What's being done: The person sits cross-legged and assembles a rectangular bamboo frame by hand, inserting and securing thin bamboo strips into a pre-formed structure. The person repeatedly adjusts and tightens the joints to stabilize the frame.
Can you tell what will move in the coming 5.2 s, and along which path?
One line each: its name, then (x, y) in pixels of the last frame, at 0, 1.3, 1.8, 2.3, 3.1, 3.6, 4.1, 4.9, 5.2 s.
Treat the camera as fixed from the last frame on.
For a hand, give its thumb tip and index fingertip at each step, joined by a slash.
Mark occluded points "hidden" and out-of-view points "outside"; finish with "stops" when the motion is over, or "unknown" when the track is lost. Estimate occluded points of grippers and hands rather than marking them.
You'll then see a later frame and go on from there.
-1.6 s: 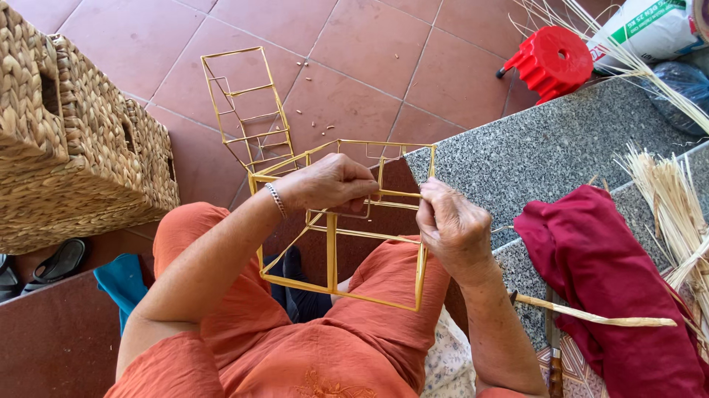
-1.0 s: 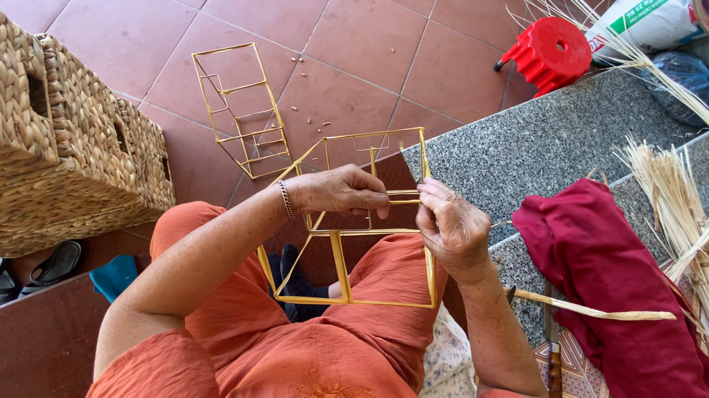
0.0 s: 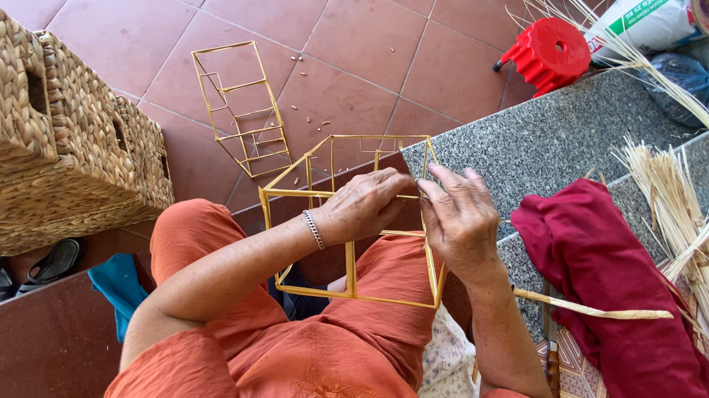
yellow rectangular bamboo-wrapped frame: (354, 219) (370, 218) (375, 215) (382, 214) (388, 213) (388, 211) (389, 213) (389, 207) (391, 205)
left hand: (402, 206)/(412, 185) (403, 211)/(402, 204) (404, 211)/(400, 202) (382, 186)/(376, 189) (379, 177)/(384, 169) (369, 198)/(361, 213) (371, 201)/(362, 200) (343, 179)/(346, 171) (343, 185)/(352, 185)
right hand: (425, 200)/(427, 185) (415, 201)/(416, 196) (415, 201)/(420, 197) (417, 198)/(427, 197) (426, 194)/(432, 196) (427, 200)/(434, 198) (429, 202)/(433, 199) (435, 183)/(443, 182) (432, 181)/(438, 181)

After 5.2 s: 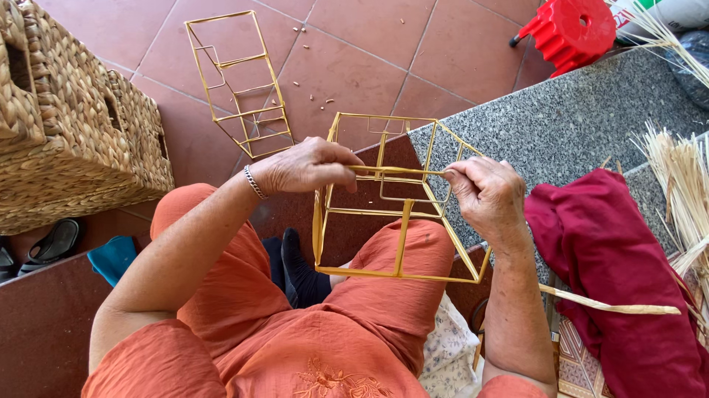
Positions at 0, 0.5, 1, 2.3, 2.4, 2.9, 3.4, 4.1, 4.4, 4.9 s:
yellow rectangular bamboo-wrapped frame: (399, 197) (414, 176) (417, 178) (364, 155) (369, 167) (391, 183) stops
left hand: (348, 174)/(357, 174) (354, 147)/(352, 154) (344, 135)/(345, 110) (390, 173)/(389, 172) (394, 191)/(387, 188) (372, 213)/(380, 188) (370, 204)/(356, 206) (339, 150)/(331, 146) (336, 111)/(330, 115) (336, 102)/(349, 113)
right hand: (443, 173)/(450, 173) (442, 169)/(450, 169) (413, 181)/(420, 187) (416, 225)/(433, 214) (427, 224)/(444, 223) (411, 206)/(414, 193) (395, 202)/(397, 191) (386, 193)/(388, 190) stops

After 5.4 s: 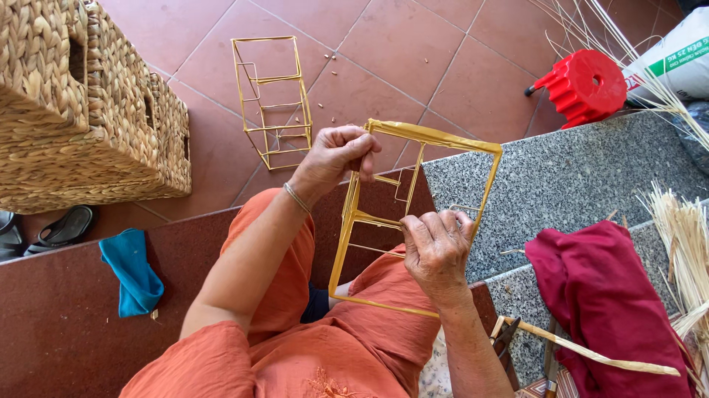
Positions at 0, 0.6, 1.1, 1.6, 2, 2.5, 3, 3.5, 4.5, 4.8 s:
yellow rectangular bamboo-wrapped frame: (412, 214) (413, 210) (417, 210) (421, 207) stops
left hand: (366, 137)/(376, 148) (361, 177)/(372, 179) (364, 193)/(375, 172) (360, 191)/(371, 197) (364, 188)/(374, 203) (369, 193)/(376, 207) (361, 198)/(371, 225) (361, 214)/(366, 215) (368, 212)/(368, 225) (364, 214)/(369, 230)
right hand: (401, 223)/(406, 221) (403, 219)/(411, 218) (409, 218)/(416, 218) (410, 215)/(418, 216) (411, 215)/(418, 216) (383, 214)/(389, 206) (375, 212)/(385, 211) (375, 211)/(385, 213) (378, 208)/(378, 197) (380, 207)/(374, 192)

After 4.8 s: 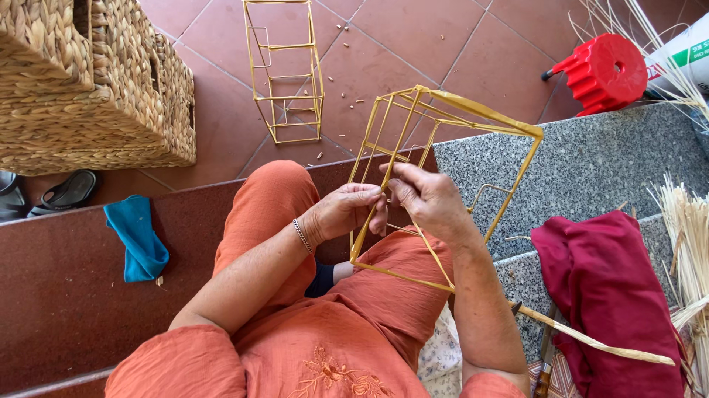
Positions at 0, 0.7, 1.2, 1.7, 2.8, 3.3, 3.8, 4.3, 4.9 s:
yellow rectangular bamboo-wrapped frame: (439, 184) (439, 170) (440, 161) (443, 150) (445, 139) (450, 130) stops
left hand: (377, 190)/(380, 207) (377, 202)/(374, 208) (362, 209)/(373, 222) (368, 209)/(376, 206) (372, 206)/(379, 210) (378, 216)/(377, 202) (373, 219)/(383, 204) (380, 205)/(386, 195) (404, 215)/(410, 209)
right hand: (394, 184)/(388, 168) (391, 172)/(392, 166) (389, 160)/(395, 156) (397, 144)/(404, 143) (400, 123)/(405, 121) (462, 161)/(467, 158) (460, 240)/(460, 231) (449, 234)/(453, 230) (452, 229)/(450, 226)

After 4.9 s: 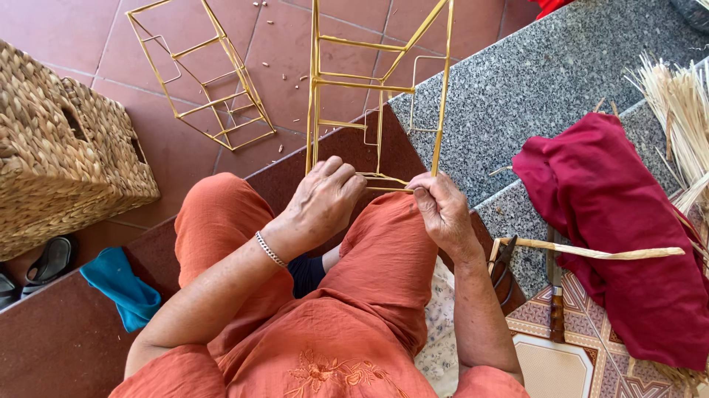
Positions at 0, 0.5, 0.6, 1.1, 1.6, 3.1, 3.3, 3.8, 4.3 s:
yellow rectangular bamboo-wrapped frame: (377, 88) (378, 94) (377, 93) (379, 98) (376, 115) (359, 145) (350, 149) (338, 162) (345, 175)
left hand: (358, 192)/(362, 184) (370, 198)/(368, 193) (366, 199)/(371, 190) (396, 200)/(399, 197) (392, 224)/(386, 223) (370, 260)/(357, 263) (349, 262)/(336, 264) (344, 279)/(328, 279) (340, 193)/(349, 174)
right hand: (412, 191)/(411, 188) (409, 194)/(408, 193) (409, 193)/(408, 191) (443, 180)/(446, 159) (445, 175)/(430, 177) (424, 177)/(414, 184) (430, 179)/(426, 183) (425, 141)/(430, 139) (424, 158)/(418, 167)

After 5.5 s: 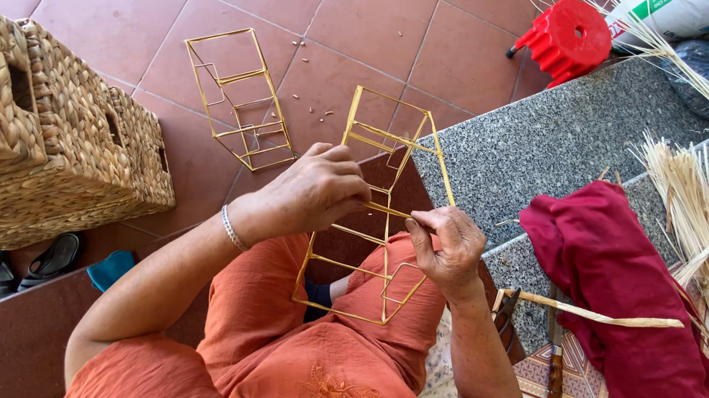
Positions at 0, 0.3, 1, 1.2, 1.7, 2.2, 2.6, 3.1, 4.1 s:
yellow rectangular bamboo-wrapped frame: (377, 205) (370, 205) (368, 205) (368, 205) (368, 204) (371, 206) (368, 206) (375, 208) (425, 148)
left hand: (361, 211)/(360, 201) (342, 216)/(359, 198) (365, 192)/(356, 206) (366, 201)/(365, 200) (350, 217)/(353, 203) (373, 209)/(375, 203) (379, 209)/(370, 206) (370, 208)/(339, 214) (391, 186)/(385, 182)
right hand: (406, 218)/(418, 217) (399, 216)/(416, 217) (380, 212)/(389, 208) (387, 208)/(393, 206) (378, 205)/(393, 209) (392, 201)/(399, 192) (407, 209)/(419, 193) (455, 235)/(426, 218) (350, 207)/(348, 204)

